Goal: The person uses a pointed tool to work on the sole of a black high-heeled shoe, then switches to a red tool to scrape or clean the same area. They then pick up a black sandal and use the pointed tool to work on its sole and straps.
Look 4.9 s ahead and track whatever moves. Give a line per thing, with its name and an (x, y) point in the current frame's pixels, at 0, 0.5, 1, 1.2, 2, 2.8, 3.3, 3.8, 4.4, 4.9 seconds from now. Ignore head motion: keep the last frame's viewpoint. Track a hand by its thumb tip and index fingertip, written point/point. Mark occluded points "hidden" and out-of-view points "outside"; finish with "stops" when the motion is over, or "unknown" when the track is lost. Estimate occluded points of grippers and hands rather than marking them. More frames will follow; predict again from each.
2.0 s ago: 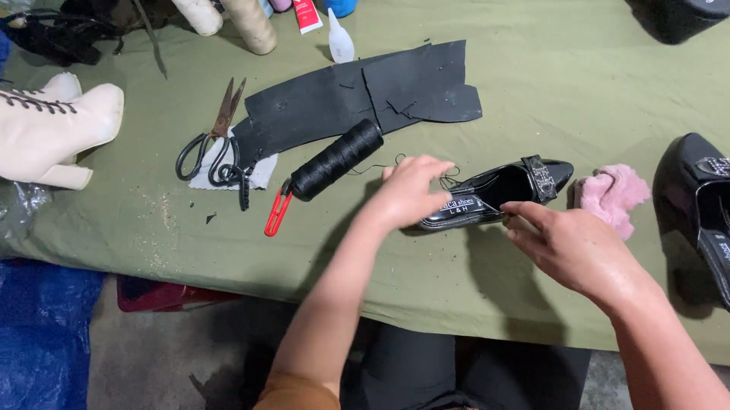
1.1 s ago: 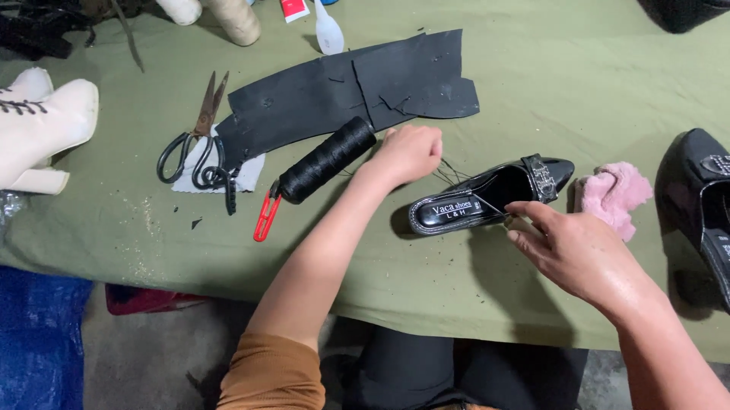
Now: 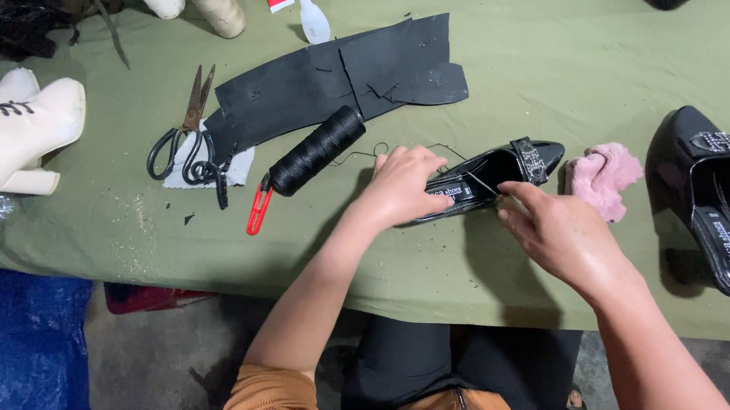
black patent heeled mule with buckle: (484, 182) (484, 179) (483, 175) (483, 175) (502, 176) (504, 189) (508, 192) (506, 198) (498, 202) (495, 196)
wooden-handled awl: (502, 198) (498, 189) (490, 189) (486, 193) (494, 209) (480, 234) (482, 240) (483, 247) (500, 267) (647, 284)
left hand: (449, 200)/(446, 161) (453, 221)/(441, 177) (453, 218)/(438, 173) (455, 220)/(440, 178) (443, 213)/(450, 173) (449, 221)/(442, 178) (432, 190)/(456, 174) (455, 197)/(463, 200) (455, 205)/(452, 213) (421, 197)/(433, 179)
right hand: (503, 215)/(504, 187) (505, 200)/(503, 179) (494, 203)/(494, 192) (491, 212)/(491, 203) (498, 230)/(498, 207) (485, 248)/(488, 223) (486, 254)/(486, 232) (486, 261)/(486, 238) (498, 278)/(497, 256) (643, 303)/(642, 265)

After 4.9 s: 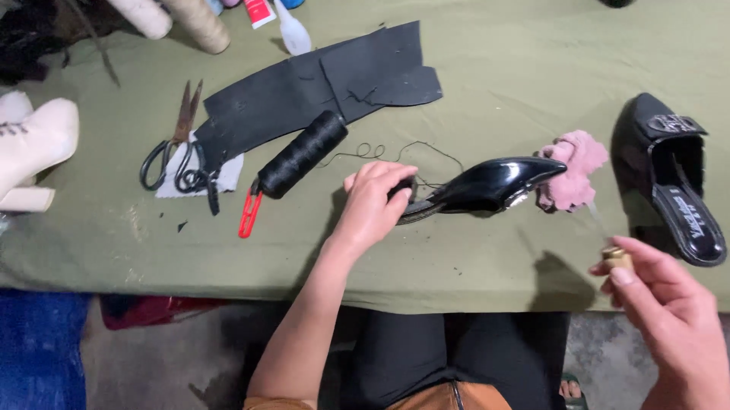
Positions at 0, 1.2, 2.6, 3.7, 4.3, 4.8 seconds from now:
black patent heeled mule with buckle: (479, 189) (496, 188) (485, 187) (490, 174) (489, 175) (478, 185)
wooden-handled awl: (615, 255) hidden (605, 199) stops
red thread snips: (250, 212) (250, 212) (507, 209) (466, 191) (463, 194) (480, 193)
left hand: (406, 190)/(416, 173) (314, 188)/(315, 171) (419, 194)/(439, 179) (426, 191)/(428, 205) (425, 190)/(432, 204) (398, 164)/(403, 180)
right hand: (616, 276)/(614, 241) (593, 203)/(586, 234) (495, 225)/(494, 200) (471, 203)/(478, 200) (466, 210)/(475, 204) (478, 198)/(499, 207)

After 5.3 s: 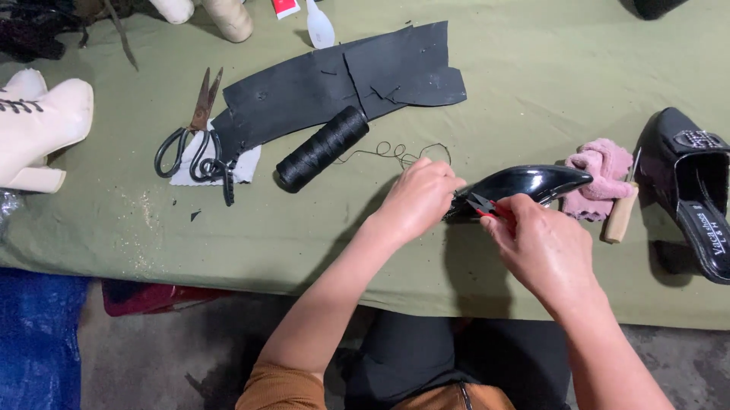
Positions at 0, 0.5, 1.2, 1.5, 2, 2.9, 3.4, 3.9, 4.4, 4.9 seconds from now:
black patent heeled mule with buckle: (502, 190) (506, 187) (514, 180) (550, 182) (554, 183) (546, 191) (546, 191) (546, 191) (503, 192) (507, 186)
red thread snips: (490, 208) (486, 208) (465, 203) hidden hidden (494, 203) (479, 209) (516, 230) (542, 264) (566, 225)
strand of black thread: (431, 146) (432, 146) (436, 146) (449, 146) (450, 146) hidden hidden (350, 210) (330, 217) (330, 217)
left hand: (441, 186)/(462, 191) (445, 191)/(448, 200) (454, 189)/(456, 197) (471, 195)/(470, 195) (469, 197)/(466, 193) unknown
right hand: (488, 219)/(503, 215) (484, 227)/(494, 216) (471, 215)/(487, 214) (477, 212)/(476, 212) (476, 215)/(473, 219) (486, 212)/(491, 215) (467, 215)/(468, 214) (497, 234)/(495, 222) (527, 272)/(534, 259) (566, 239)/(577, 222)

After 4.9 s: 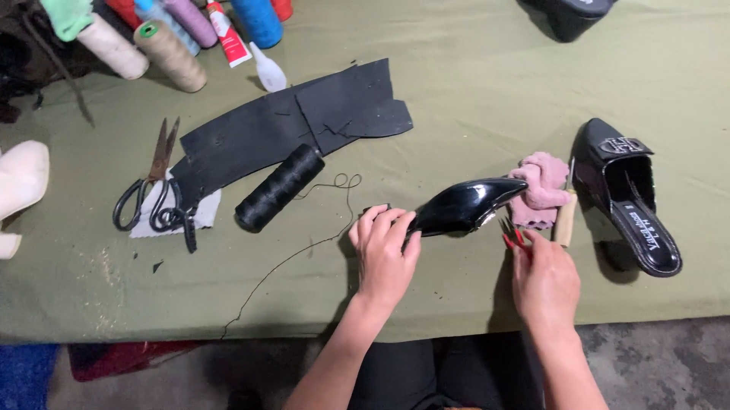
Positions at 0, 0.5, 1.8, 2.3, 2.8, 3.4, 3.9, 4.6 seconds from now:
wooden-handled awl: (566, 215) (571, 199) (469, 268) (471, 264) stops
left hand: (417, 232)/(413, 216) (402, 228)/(403, 218) (402, 222)/(407, 218) (409, 214)/(412, 223) (403, 214)/(405, 223) (378, 209)/(383, 208) (409, 219)/(416, 215) (392, 208)/(397, 208)
right hand: (520, 251)/(527, 233) (559, 216)/(579, 207) (473, 286)/(471, 255) (475, 278)/(470, 258) stops

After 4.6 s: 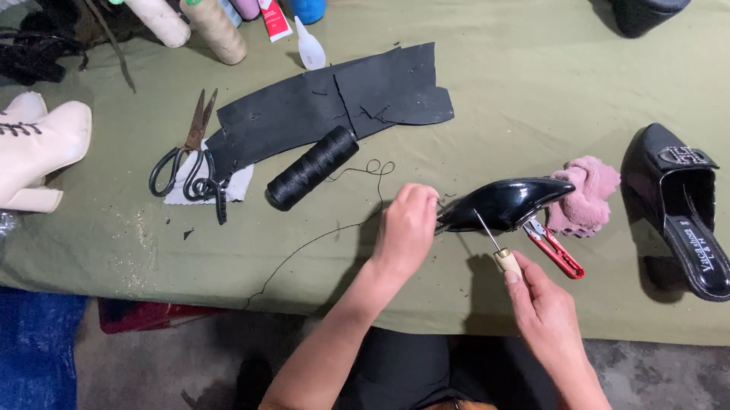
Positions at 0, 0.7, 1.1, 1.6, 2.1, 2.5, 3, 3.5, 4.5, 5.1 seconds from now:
black patent heeled mule with buckle: (488, 207) (484, 207) (487, 218) (491, 225) (492, 212) (492, 214) (490, 211) (490, 211) (485, 213) (485, 216)
wooden-handled awl: (505, 261) (502, 268) (504, 273) (480, 270) (516, 264) (515, 265) (515, 263) (515, 265) (501, 282) (496, 274)
left hand: (429, 198)/(434, 199) (425, 231)/(423, 224) (440, 230)/(440, 225) (437, 233)/(443, 229) (442, 221)/(451, 220) (430, 212)/(438, 232) (441, 206)/(423, 228) (414, 217)/(429, 223) (434, 223)/(444, 229) (435, 221)/(448, 230)
right hand: (511, 275)/(509, 256) (507, 287)/(503, 262) (506, 288)/(502, 266) (480, 295)/(483, 261) (516, 281)/(521, 255) (515, 280)/(519, 255) (516, 278)/(517, 253) (515, 279)/(516, 254) (506, 304)/(504, 269) (497, 302)/(499, 266)

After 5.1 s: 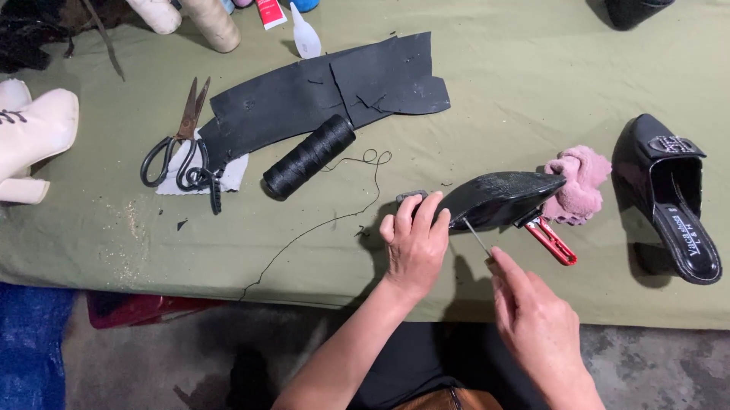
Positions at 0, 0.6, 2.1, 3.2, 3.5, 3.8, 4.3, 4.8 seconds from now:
black patent heeled mule with buckle: (481, 203) (481, 202) (471, 169) (470, 165) (469, 163) (470, 165) (479, 186) (474, 186)
wooden-handled awl: (492, 261) (495, 263) (485, 213) (470, 184) (471, 185) (475, 191) (490, 228) (495, 225)
left hand: (432, 208)/(445, 217) (434, 210)/(446, 218) (421, 175)/(428, 164) (436, 176)/(436, 160) (438, 187)/(432, 158) (441, 201)/(432, 161) (438, 211)/(444, 168) (443, 213)/(444, 170)
right hand: (493, 287)/(495, 252) (499, 286)/(499, 254) (487, 227)/(490, 203) (481, 202)/(478, 180) (480, 204)/(478, 180) (482, 211)/(482, 188) (488, 239)/(490, 216) (497, 239)/(500, 217)

